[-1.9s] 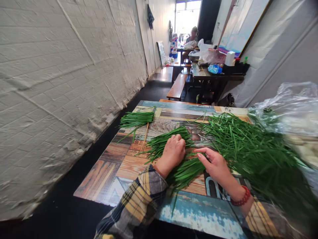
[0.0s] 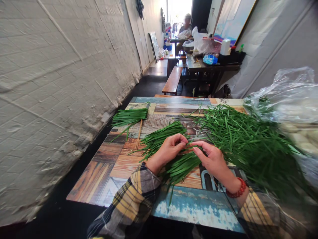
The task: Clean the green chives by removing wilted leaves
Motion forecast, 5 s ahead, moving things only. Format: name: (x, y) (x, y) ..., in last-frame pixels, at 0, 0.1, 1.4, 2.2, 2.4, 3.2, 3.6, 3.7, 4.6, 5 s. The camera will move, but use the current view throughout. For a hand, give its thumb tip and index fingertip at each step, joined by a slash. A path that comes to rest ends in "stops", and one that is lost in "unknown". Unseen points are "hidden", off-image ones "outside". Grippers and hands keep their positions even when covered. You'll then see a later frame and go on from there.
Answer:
left hand: (189, 144)/(188, 145) (190, 147)/(188, 146) (190, 144)/(191, 145) (186, 145)/(189, 145) (185, 145)/(190, 146) (176, 139)/(180, 140) (176, 143)/(178, 144) (176, 143)/(179, 144) (185, 146)/(188, 147) (183, 141)/(184, 144)

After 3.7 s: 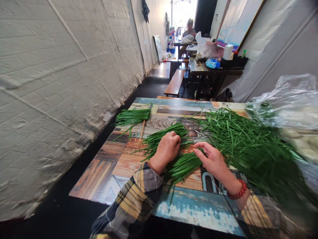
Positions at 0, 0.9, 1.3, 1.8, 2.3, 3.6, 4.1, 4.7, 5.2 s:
left hand: (178, 143)/(180, 145) (187, 147)/(190, 148) (185, 142)/(186, 145) (187, 145)/(191, 146) (187, 145)/(191, 147) (182, 142)/(184, 144) (187, 145)/(189, 147) (189, 147)/(191, 150) (178, 142)/(181, 144)
right hand: (195, 150)/(193, 149) (195, 149)/(192, 147) (195, 149)/(193, 148) (195, 149)/(191, 148) (194, 149)/(194, 141) (195, 149)/(192, 148) stops

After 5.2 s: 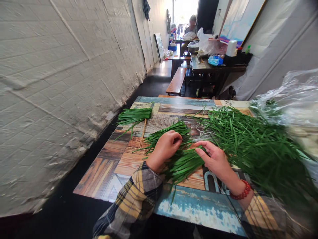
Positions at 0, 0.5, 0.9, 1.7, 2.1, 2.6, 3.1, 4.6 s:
left hand: (180, 141)/(182, 142) (181, 143)/(183, 145) (186, 143)/(189, 144) (188, 144)/(192, 146) (188, 145)/(192, 147) (189, 145)/(193, 147) (189, 144)/(192, 147) (193, 146)/(195, 151)
right hand: (196, 149)/(194, 147) (196, 149)/(194, 147) (196, 149)/(193, 147) (196, 149)/(194, 148) (196, 149)/(194, 148) (195, 149)/(195, 142) (195, 149)/(193, 147) (202, 145)/(195, 140)

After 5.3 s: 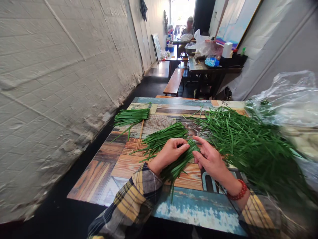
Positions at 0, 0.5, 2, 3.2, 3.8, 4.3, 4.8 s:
bunch of green chives on a skewer: (180, 161) (185, 168) (179, 161) (181, 162) stops
left hand: (190, 145)/(186, 153) (194, 154)/(195, 159) (182, 142)/(184, 140) (189, 144)/(186, 144) stops
right hand: (193, 151)/(192, 138) (194, 149)/(190, 148) (189, 144)/(185, 144) stops

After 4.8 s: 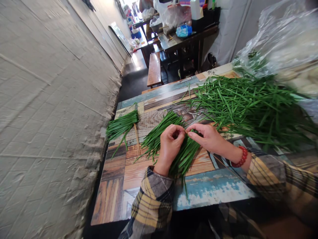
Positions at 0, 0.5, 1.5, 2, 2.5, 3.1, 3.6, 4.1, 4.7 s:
left hand: (185, 132)/(185, 134) (170, 128)/(173, 126) (173, 131)/(174, 130) (180, 131)/(179, 132) (182, 130)/(182, 132) (185, 132)/(183, 135) (183, 129)/(180, 132) (184, 130)/(182, 132) (185, 131)/(183, 133)

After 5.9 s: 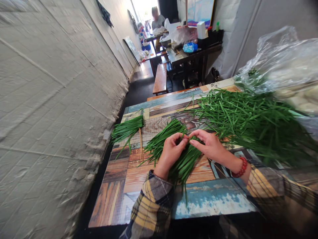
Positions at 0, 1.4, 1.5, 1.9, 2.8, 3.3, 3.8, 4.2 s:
left hand: (190, 139)/(189, 141) (188, 140)/(190, 140) (187, 139)/(189, 140) (187, 139)/(189, 138) (189, 142)/(193, 143) (176, 137)/(179, 137) (178, 139)/(179, 140) (185, 139)/(185, 139)

